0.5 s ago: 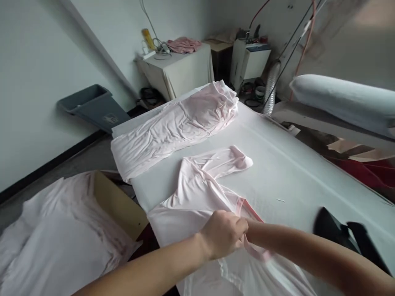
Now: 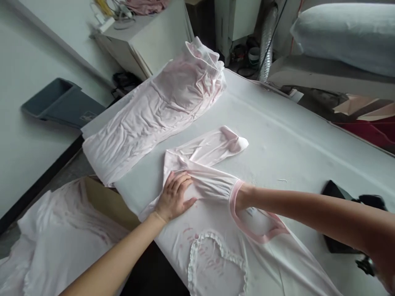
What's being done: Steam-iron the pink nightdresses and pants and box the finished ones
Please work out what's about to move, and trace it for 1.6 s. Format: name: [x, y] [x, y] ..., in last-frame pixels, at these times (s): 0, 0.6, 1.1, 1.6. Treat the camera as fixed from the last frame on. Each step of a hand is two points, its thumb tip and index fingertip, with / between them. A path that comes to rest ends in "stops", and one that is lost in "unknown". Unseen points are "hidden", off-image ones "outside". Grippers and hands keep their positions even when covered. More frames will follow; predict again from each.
pink nightdress with ruffled heart: [219, 230] [221, 237] [215, 234] [198, 231]
black steam iron: [346, 215] [346, 215] [286, 240] [224, 202]
left hand: [197, 198]/[193, 183] [185, 174]/[184, 163] [213, 169]/[217, 167] [152, 208]/[149, 213]
right hand: [225, 204]/[224, 201] [288, 191]/[303, 179] [275, 218]/[280, 223] [213, 206]/[226, 204]

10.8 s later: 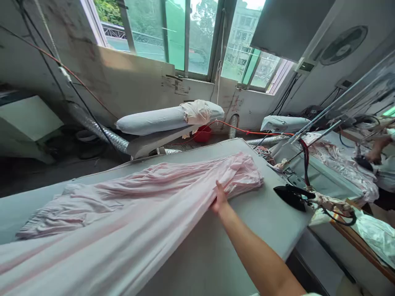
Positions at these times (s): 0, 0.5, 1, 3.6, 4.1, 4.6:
pink pants: [117, 247] [163, 252] [199, 271] [238, 291] [194, 244] [229, 255]
right hand: [216, 179]/[206, 185] [265, 200]/[266, 201] [261, 208]/[257, 199] [390, 222]/[393, 225] [286, 199]/[282, 197] [286, 226]/[279, 220]

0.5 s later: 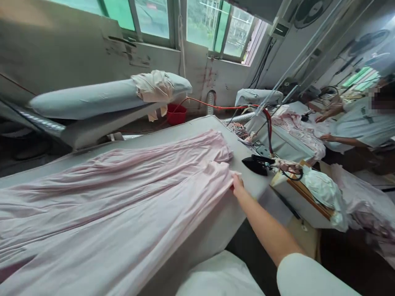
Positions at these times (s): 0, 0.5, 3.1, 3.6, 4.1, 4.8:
black steam iron: [257, 164] [257, 164] [257, 164] [257, 164] [257, 164] [249, 184]
pink pants: [117, 243] [156, 250] [199, 255] [141, 229] [186, 229] [178, 253]
right hand: [229, 175]/[230, 175] [226, 182]/[222, 175] [317, 176]/[319, 179] [246, 170]/[243, 170] [247, 194]/[242, 190] [250, 187]/[247, 185]

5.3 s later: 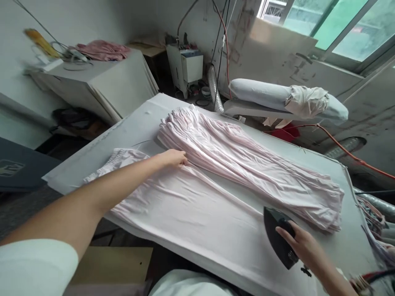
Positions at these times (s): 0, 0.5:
black steam iron: [281, 236] [183, 171]
pink pants: [182, 210] [165, 203]
left hand: [180, 165]/[183, 166] [145, 158]/[150, 156]
right hand: [275, 225]/[279, 230] [173, 163]/[182, 164]

